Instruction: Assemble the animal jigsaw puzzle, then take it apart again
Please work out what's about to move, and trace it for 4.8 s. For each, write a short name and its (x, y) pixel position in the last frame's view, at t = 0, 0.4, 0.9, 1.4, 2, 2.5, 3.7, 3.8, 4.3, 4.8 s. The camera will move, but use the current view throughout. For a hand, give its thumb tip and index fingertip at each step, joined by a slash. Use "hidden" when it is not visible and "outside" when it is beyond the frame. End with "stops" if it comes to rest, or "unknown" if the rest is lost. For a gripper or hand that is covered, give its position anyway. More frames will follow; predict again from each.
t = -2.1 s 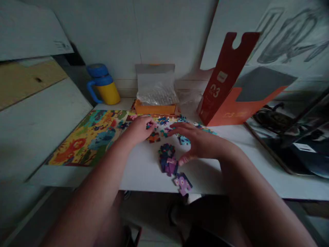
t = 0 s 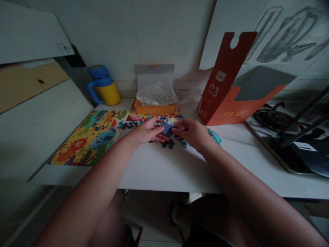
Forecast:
dark blue puzzle piece: (167, 129) (166, 125) (167, 125) (158, 120) (163, 121) (168, 123) (153, 161) stops
left hand: (167, 129)/(165, 124) (165, 127)/(163, 121) (166, 128)/(166, 120) (163, 124)/(161, 121) (165, 124)/(164, 121) (163, 120)/(164, 124) (163, 149)/(160, 150) (161, 140)/(157, 143) (157, 143)/(155, 134) (158, 145)/(151, 144)
right hand: (171, 130)/(174, 128) (177, 126)/(177, 127) (173, 129)/(174, 127) (183, 123)/(184, 121) (179, 124)/(179, 122) (174, 125)/(178, 128) (180, 128)/(179, 128) (177, 131)/(176, 131) (171, 151)/(170, 141) (168, 151)/(169, 145)

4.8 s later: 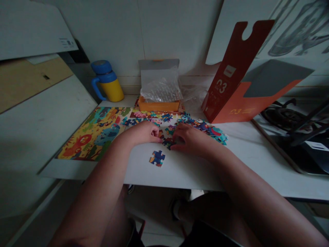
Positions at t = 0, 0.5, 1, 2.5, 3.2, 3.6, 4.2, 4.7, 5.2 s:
dark blue puzzle piece: (157, 158) (157, 159) (160, 157) (166, 153) (169, 145) (168, 145) (170, 144) (166, 144) (169, 145)
dark teal multicolored puzzle piece: (169, 143) (172, 149) (174, 149) (171, 146) (176, 149) (179, 145) (181, 143) (180, 136) (178, 135)
left hand: (162, 142)/(155, 141) (161, 156)/(155, 151) (156, 166)/(156, 153) (166, 148)/(162, 148) (165, 148)/(165, 140) (163, 149)/(162, 143) (168, 152)/(167, 139) (164, 151)/(169, 144) (158, 143)/(170, 150)
right hand: (172, 148)/(173, 142) (176, 158)/(169, 144) (174, 158)/(176, 147) (170, 162)/(171, 147) (179, 149)/(180, 145) (183, 144)/(183, 140) (182, 143)/(183, 139) (182, 137)/(183, 134) (183, 136)/(183, 134)

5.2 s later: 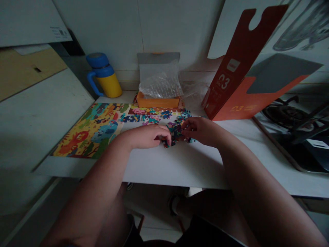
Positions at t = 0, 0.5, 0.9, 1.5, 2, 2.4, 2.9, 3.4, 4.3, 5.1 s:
dark teal multicolored puzzle piece: (178, 132) (165, 132) (159, 143) (160, 143) (160, 144) (160, 145) (159, 145) (160, 145) (160, 144) (160, 141)
left hand: (157, 141)/(170, 148) (171, 140)/(169, 138) (163, 141)/(158, 144) (162, 142)/(159, 139) (162, 142)/(160, 140) (162, 143)/(160, 141) (162, 143)/(160, 141) (161, 143)/(160, 141) (161, 141)/(160, 140) (133, 114)/(136, 116)
right hand: (183, 134)/(183, 131) (175, 135)/(174, 132) (175, 150)/(172, 140) (176, 148)/(175, 138) (177, 147)/(173, 138) (176, 148)/(171, 140) (174, 149)/(169, 140) (169, 149)/(167, 141) (168, 147)/(167, 140) (191, 121)/(193, 118)

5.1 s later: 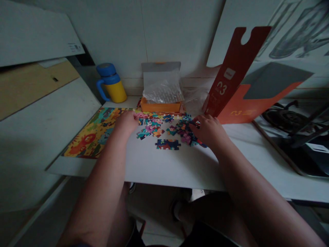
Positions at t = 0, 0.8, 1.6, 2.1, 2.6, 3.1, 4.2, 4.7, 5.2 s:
red-brown puzzle piece: hidden (201, 136) (200, 135) (194, 134) (193, 134) (190, 118) (175, 136) (168, 149) (167, 153)
left hand: (137, 118)/(139, 120) (154, 126)/(153, 127) (155, 127)/(153, 128) (156, 127)/(154, 129) (156, 127)/(154, 129) (156, 127)/(153, 129) (163, 137)/(162, 138) (161, 140)/(163, 141) (161, 140)/(163, 141)
right hand: (191, 125)/(194, 122) (206, 130)/(205, 125) (197, 134)/(201, 131) (187, 131)/(196, 129) (190, 134)/(195, 130) (193, 122)/(192, 114) (177, 137)/(176, 138) (171, 152)/(170, 145) (167, 151)/(170, 149)

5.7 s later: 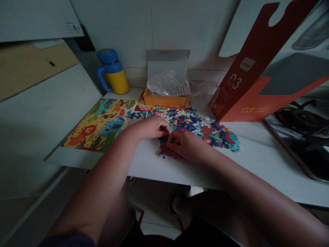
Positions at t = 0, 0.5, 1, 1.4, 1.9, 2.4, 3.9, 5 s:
red-brown puzzle piece: (166, 150) (165, 149) (165, 149) (165, 151) (161, 155) stops
blue and orange puzzle piece: hidden hidden hidden hidden hidden hidden (183, 125) (177, 151)
left hand: (163, 134)/(167, 136) (162, 135)/(166, 137) (166, 135)/(167, 135) (164, 135)/(167, 136) (165, 136)/(166, 136) (165, 127)/(165, 128) (169, 145)/(170, 135) (170, 144)/(170, 136)
right hand: (168, 147)/(170, 147) (167, 146)/(170, 145) (178, 127)/(183, 132) (167, 162)/(170, 146) (168, 164)/(168, 153) (170, 163)/(167, 156) (188, 122)/(187, 121) (182, 148)/(182, 149)

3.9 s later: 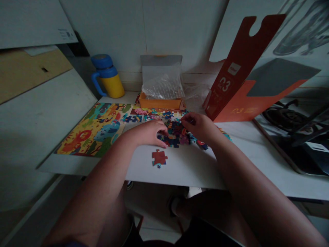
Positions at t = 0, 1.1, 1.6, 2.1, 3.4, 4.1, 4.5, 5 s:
red-brown puzzle piece: (159, 158) (159, 158) (159, 158) (159, 158) (157, 161) (161, 160) (161, 159) (173, 140)
blue and orange puzzle piece: (178, 127) (173, 153) stops
left hand: (165, 147)/(166, 137) (166, 146)/(166, 138) (166, 145)/(165, 139) (156, 124)/(157, 126) (153, 124)/(151, 126) (155, 125)/(153, 128) stops
right hand: (183, 124)/(182, 123) (178, 150)/(178, 151) (179, 150)/(175, 149) (174, 149)/(171, 150) (164, 170)/(161, 155) (167, 168)/(164, 154) (168, 166)/(164, 153) (173, 145)/(180, 144)

